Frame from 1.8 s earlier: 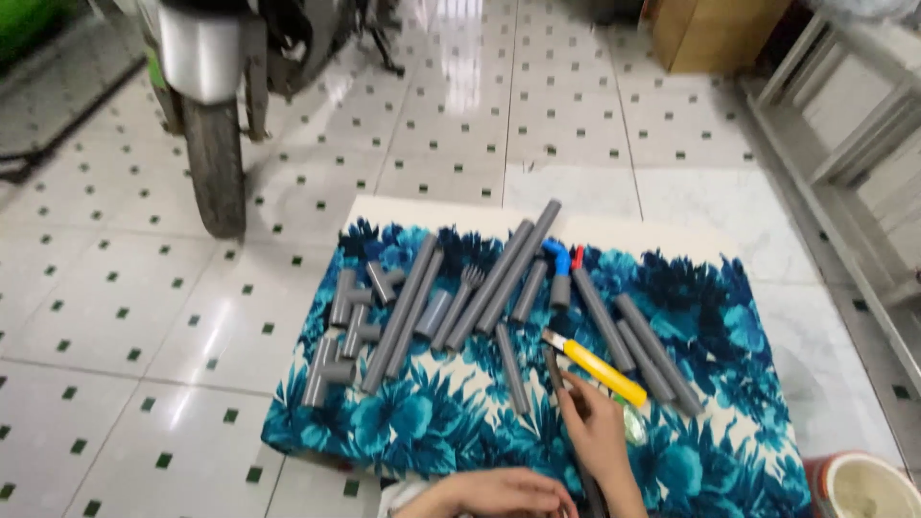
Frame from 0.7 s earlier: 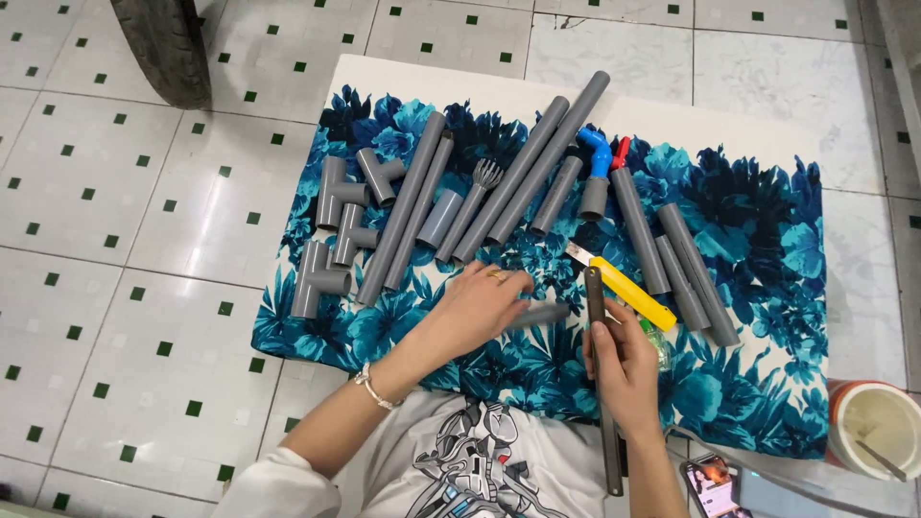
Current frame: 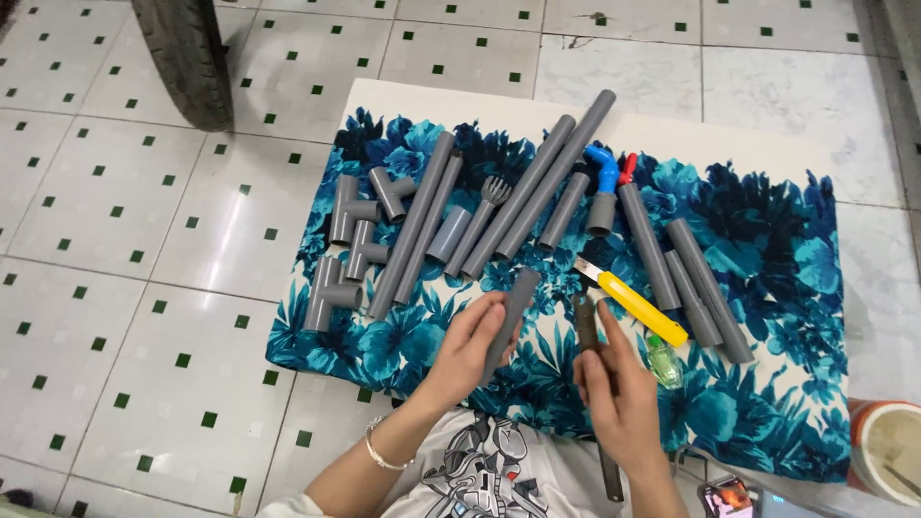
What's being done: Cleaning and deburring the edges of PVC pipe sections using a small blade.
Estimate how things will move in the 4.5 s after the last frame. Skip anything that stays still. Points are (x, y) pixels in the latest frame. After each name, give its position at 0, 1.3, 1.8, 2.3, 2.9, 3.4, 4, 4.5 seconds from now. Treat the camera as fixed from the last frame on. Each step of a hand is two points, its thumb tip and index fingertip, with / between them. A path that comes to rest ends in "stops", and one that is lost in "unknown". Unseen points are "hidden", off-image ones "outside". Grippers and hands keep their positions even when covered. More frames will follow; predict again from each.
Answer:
short grey PVC pipe: (508, 324) (467, 312) (460, 317) (456, 314) (455, 315) (465, 321) (452, 317) (448, 316)
long flat metal blade: (599, 397) (542, 414) (537, 418) stops
left hand: (502, 311)/(526, 308) (445, 301)/(492, 269) (439, 315)/(484, 279) (433, 313)/(475, 279) (435, 320)/(478, 286) (444, 324)/(485, 290) (429, 317)/(469, 288) (429, 323)/(469, 288)
right hand: (587, 362)/(597, 307) (527, 387)/(525, 340) (518, 384)/(516, 338) (517, 387)/(515, 342) (514, 384)/(511, 337) (518, 375)/(516, 339) (513, 377)/(505, 333) (513, 379)/(503, 336)

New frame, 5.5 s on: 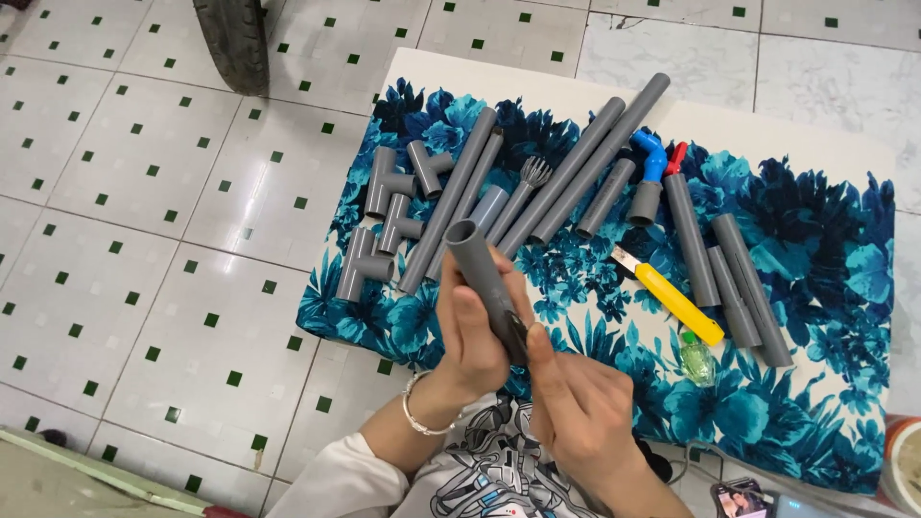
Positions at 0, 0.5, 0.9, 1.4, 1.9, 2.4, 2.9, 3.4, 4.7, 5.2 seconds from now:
left hand: (464, 295)/(504, 270) (451, 284)/(495, 260) (461, 289)/(501, 262) (461, 290)/(502, 264) (465, 294)/(504, 268) (464, 284)/(507, 261) (461, 274)/(506, 249) (465, 284)/(509, 261) (448, 281)/(494, 257) (444, 274)/(501, 254)
right hand: (539, 362)/(534, 318) (535, 361)/(532, 320) (538, 360)/(536, 318) (539, 355)/(537, 317) (539, 356)/(535, 316) (541, 357)/(539, 314) (546, 355)/(551, 309) (542, 354)/(543, 311) (541, 370)/(541, 333) (545, 383)/(557, 334)

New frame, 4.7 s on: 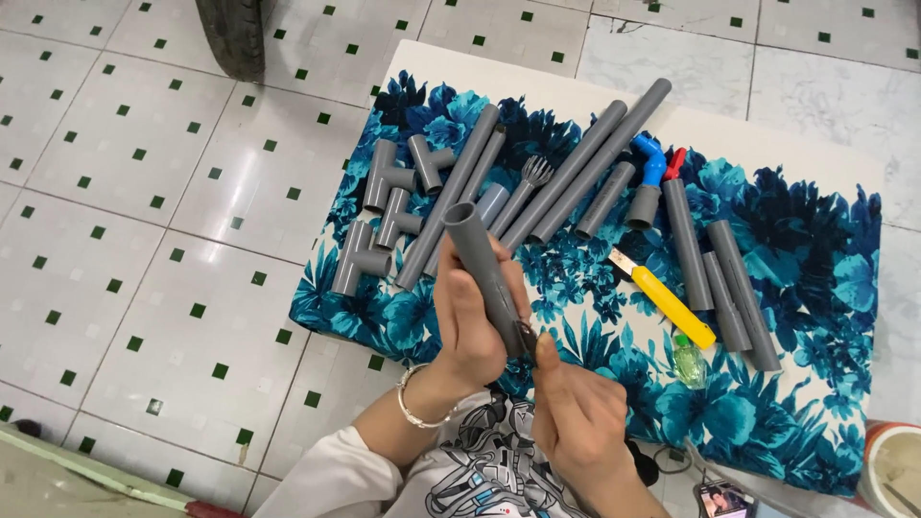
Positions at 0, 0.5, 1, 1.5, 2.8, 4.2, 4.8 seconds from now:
short grey PVC pipe: (488, 281) (493, 282) (501, 284) (512, 286) (475, 286) (496, 292) (500, 294)
long flat metal blade: (567, 413) (573, 414) (570, 413) (571, 406) (579, 328) (577, 341) (578, 343)
left hand: (460, 278)/(506, 255) (456, 271)/(514, 253) (468, 279)/(523, 258) (479, 281)/(525, 263) (469, 261)/(491, 262) (500, 286)/(509, 291) (505, 289)/(510, 290)
right hand: (544, 370)/(547, 333) (548, 383)/(562, 335) (547, 376)/(553, 333) (552, 367)/(555, 323) (568, 302)/(574, 263) (574, 304)/(572, 278) (577, 305)/(572, 280)

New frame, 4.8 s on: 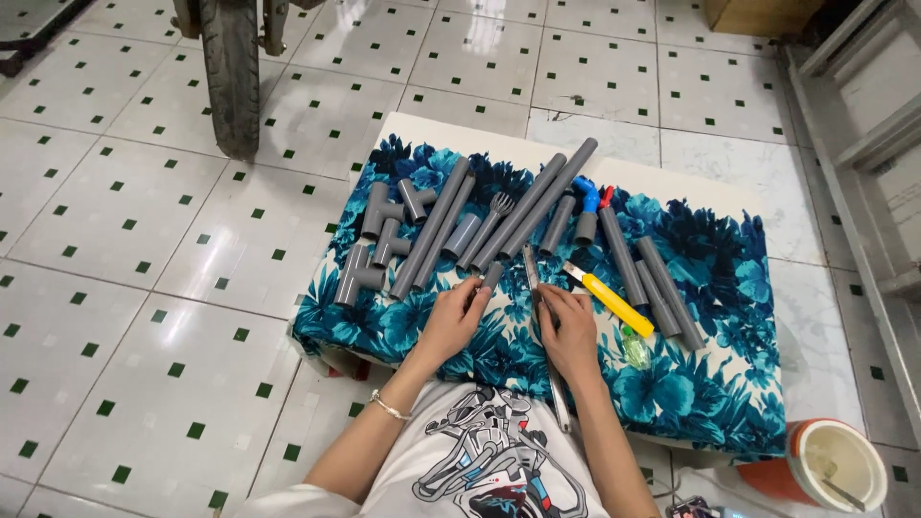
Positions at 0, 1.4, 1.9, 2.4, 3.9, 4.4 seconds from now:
long flat metal blade: (547, 337) (545, 337) (554, 347) (569, 322) (552, 343) (549, 341)
left hand: (485, 290)/(488, 294) (486, 289)/(487, 294) (494, 306)/(493, 300) (498, 306)/(498, 301) (490, 296)/(495, 298) (489, 297)/(494, 298)
right hand: (542, 304)/(537, 286) (542, 306)/(535, 289) (549, 321)/(545, 307) (573, 315)/(571, 298) (548, 314)/(542, 295) (547, 313)/(541, 294)

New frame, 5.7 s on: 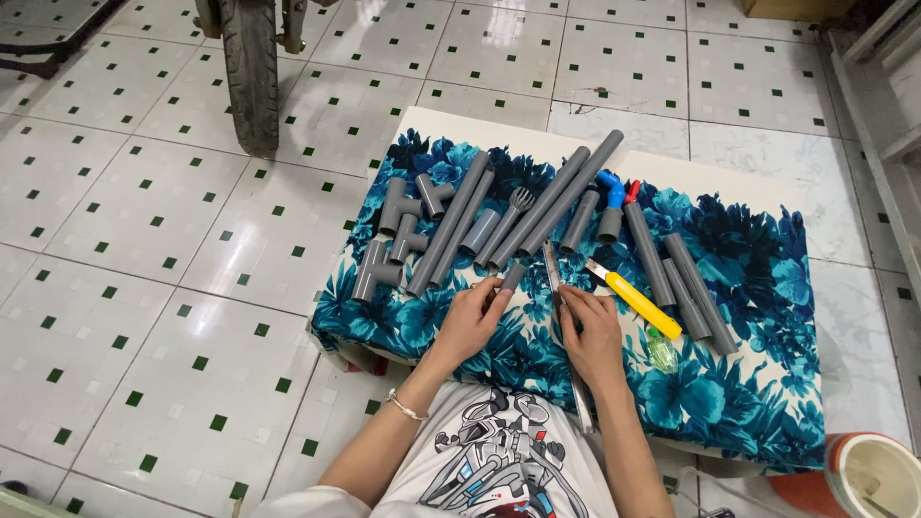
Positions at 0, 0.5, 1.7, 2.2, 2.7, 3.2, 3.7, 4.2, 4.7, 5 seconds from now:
right hand: (565, 306)/(559, 288) (564, 306)/(558, 288) (557, 307)/(567, 292) (555, 314)/(562, 294) (573, 311)/(573, 290) stops

